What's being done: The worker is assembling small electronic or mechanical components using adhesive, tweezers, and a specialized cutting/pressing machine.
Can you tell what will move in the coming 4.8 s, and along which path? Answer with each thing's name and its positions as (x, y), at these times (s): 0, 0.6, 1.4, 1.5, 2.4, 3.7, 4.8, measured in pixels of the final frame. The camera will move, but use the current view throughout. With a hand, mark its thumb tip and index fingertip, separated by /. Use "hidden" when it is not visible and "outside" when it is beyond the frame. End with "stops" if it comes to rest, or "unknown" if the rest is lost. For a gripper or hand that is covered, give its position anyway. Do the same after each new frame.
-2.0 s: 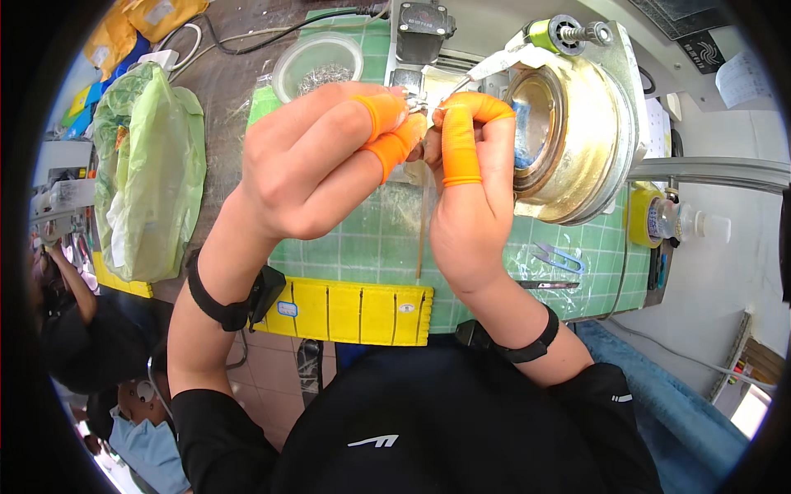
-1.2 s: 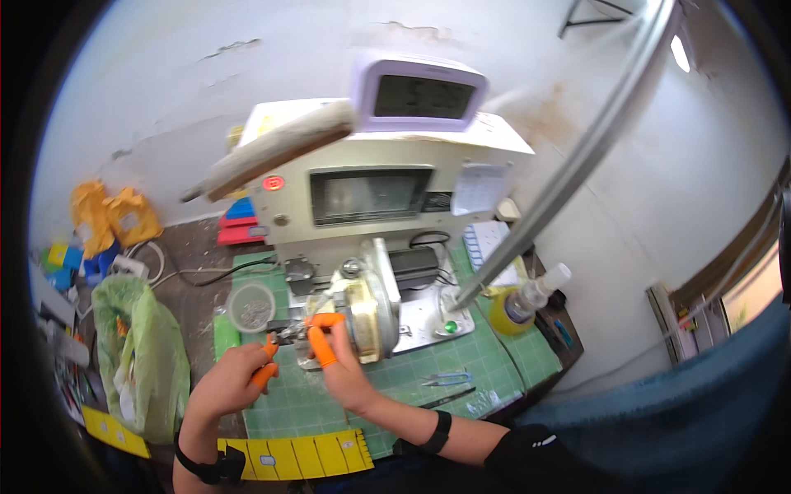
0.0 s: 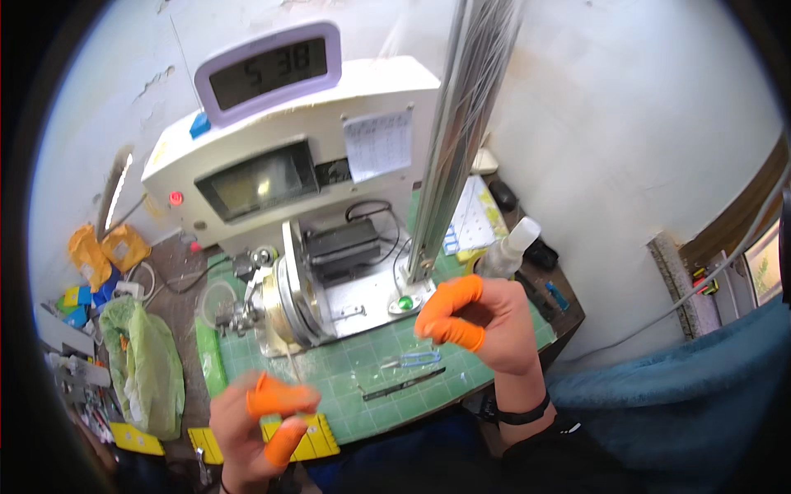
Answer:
left hand: (312, 417)/(308, 391) (382, 400)/(381, 383) (237, 320)/(232, 297) (240, 319)/(236, 297) (218, 332)/(215, 307) (212, 336)/(208, 310) (210, 343)/(208, 318)
right hand: (432, 323)/(433, 309) (364, 455)/(360, 414) (320, 299)/(312, 273) (320, 300)/(312, 274) (353, 296)/(352, 279) (452, 253)/(447, 240) (266, 409)/(257, 371)

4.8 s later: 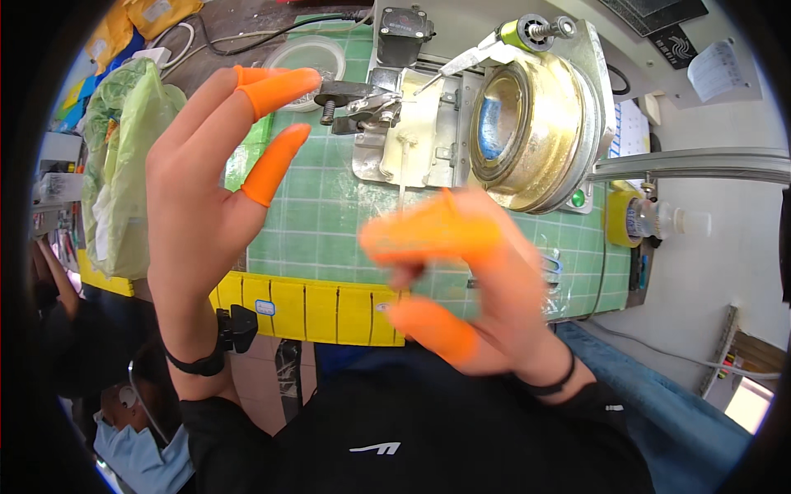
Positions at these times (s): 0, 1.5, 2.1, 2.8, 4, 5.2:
fine wire strand: hidden (408, 114) (397, 82) hidden (424, 70) hidden
left hand: (278, 136)/(301, 83) (363, 139)/(382, 124) (375, 75)/(400, 46) (358, 201)/(366, 173) (407, 74)/(423, 58) (417, 243)/(418, 230)
right hand: (394, 313)/(408, 230) (428, 113)/(422, 99) (422, 71)/(415, 68) (383, 237)/(383, 220) (425, 66)/(423, 64) (451, 212)/(443, 187)

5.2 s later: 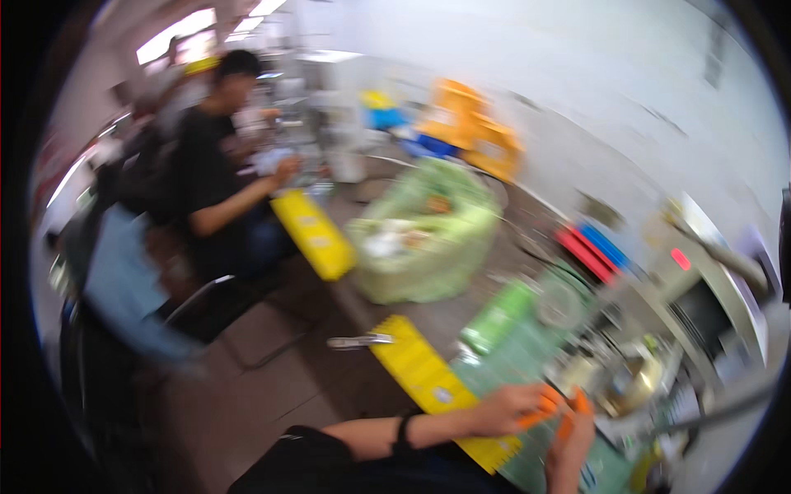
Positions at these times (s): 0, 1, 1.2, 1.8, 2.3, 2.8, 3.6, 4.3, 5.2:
thin wooden stick: hidden (582, 387) (583, 404) (606, 390) (573, 400) (564, 408) (550, 421) stops
left hand: (547, 417)/(553, 411) (541, 417)/(546, 411) (539, 421)/(545, 414) (535, 415)/(545, 407) (522, 423)/(541, 415) (540, 418)/(549, 412) (583, 316)/(584, 314) (565, 312)/(572, 308) (566, 312)/(573, 308)
right hand: (564, 415)/(567, 401) (564, 429)/(575, 406) (571, 446)/(580, 421) (574, 452)/(586, 427) (542, 450)/(562, 424) (614, 454)/(641, 433) (639, 471)/(638, 460) (624, 464)/(620, 458) (621, 464)/(617, 459)

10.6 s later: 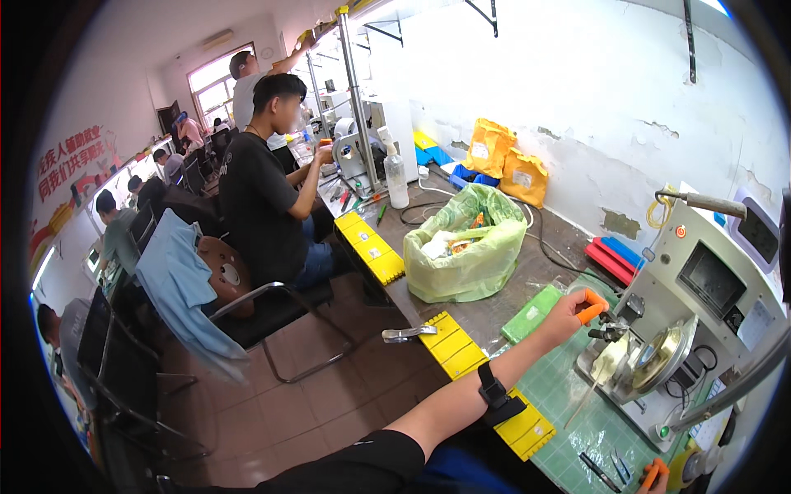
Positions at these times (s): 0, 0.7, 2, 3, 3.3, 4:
left hand: (600, 309)/(604, 306) (597, 311)/(603, 306) (592, 308)/(597, 304) (591, 311)/(598, 306) (589, 310)/(598, 304) (574, 298)/(582, 294)

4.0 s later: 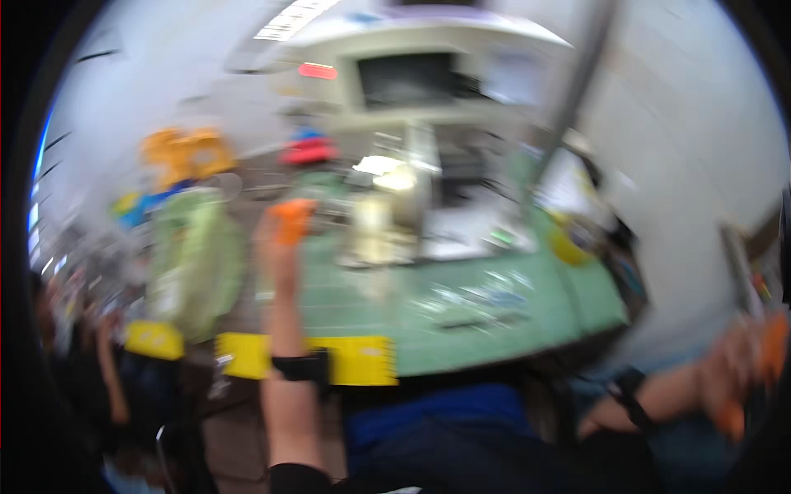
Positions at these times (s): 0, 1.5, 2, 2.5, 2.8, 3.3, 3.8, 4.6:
left hand: (299, 215)/(306, 202) (314, 215)/(326, 203) (333, 199)/(338, 194) (324, 204)/(328, 198) (338, 196)/(342, 192) (338, 197)/(341, 191) (336, 199)/(339, 192) (298, 207)/(305, 192)
right hand: (737, 413)/(763, 358) (586, 180)/(588, 166) unknown

